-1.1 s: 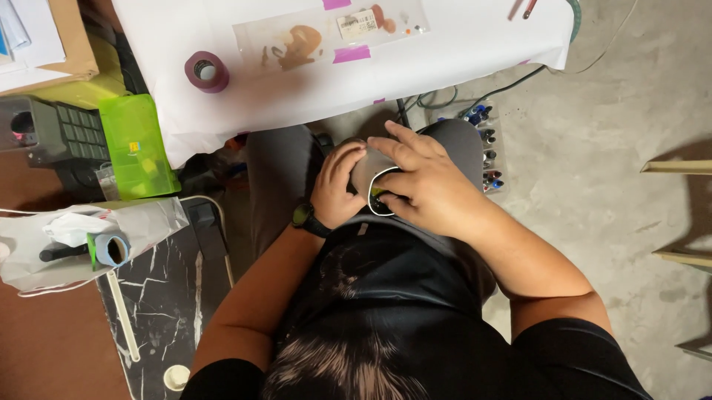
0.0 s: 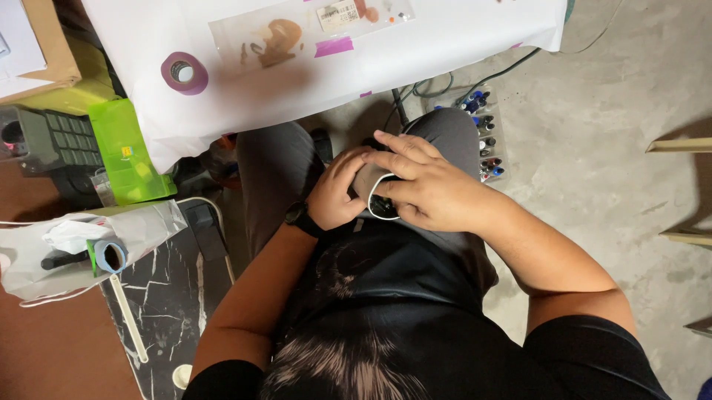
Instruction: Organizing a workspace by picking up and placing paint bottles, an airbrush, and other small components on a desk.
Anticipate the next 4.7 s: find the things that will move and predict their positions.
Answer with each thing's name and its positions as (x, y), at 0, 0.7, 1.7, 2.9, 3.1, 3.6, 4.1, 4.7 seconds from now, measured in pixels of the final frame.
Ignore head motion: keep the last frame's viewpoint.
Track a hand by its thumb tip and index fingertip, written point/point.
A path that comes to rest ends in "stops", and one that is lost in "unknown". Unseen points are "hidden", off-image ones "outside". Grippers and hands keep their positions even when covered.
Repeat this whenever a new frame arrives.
gray cylindrical brush holder: (377, 189) (380, 203) (378, 162) (373, 150) (374, 149) (380, 146) (366, 147) (363, 146)
black fine-tip paintbrush: hidden hidden hidden hidden hidden (430, 131) (456, 118) outside
left hand: (381, 190)/(375, 155) (355, 228)/(391, 186) (363, 152)/(358, 125) (362, 151)/(356, 121) (364, 153)/(359, 123) (365, 156)/(352, 121) (363, 161)/(343, 125) (366, 163)/(343, 127)
right hand: (393, 195)/(377, 197) (384, 236)/(392, 176) (430, 184)/(416, 158) (407, 151)/(408, 147) (406, 150)/(411, 147) (442, 136)/(443, 138) (544, 100)/(542, 105) outside

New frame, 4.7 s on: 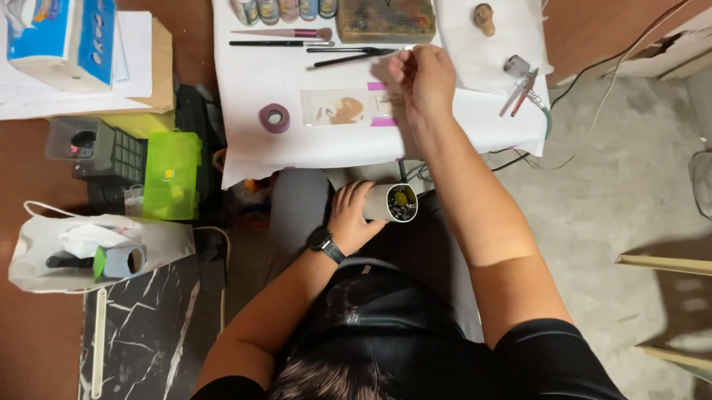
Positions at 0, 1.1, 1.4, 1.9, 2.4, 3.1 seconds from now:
black fine-tip paintbrush: (356, 58) (349, 69) stops
right hand: (419, 51)/(417, 53) (398, 220)/(405, 212) (397, 217)/(405, 221) (509, 196)/(509, 193) (528, 196)/(524, 192) (524, 187)/(518, 187)

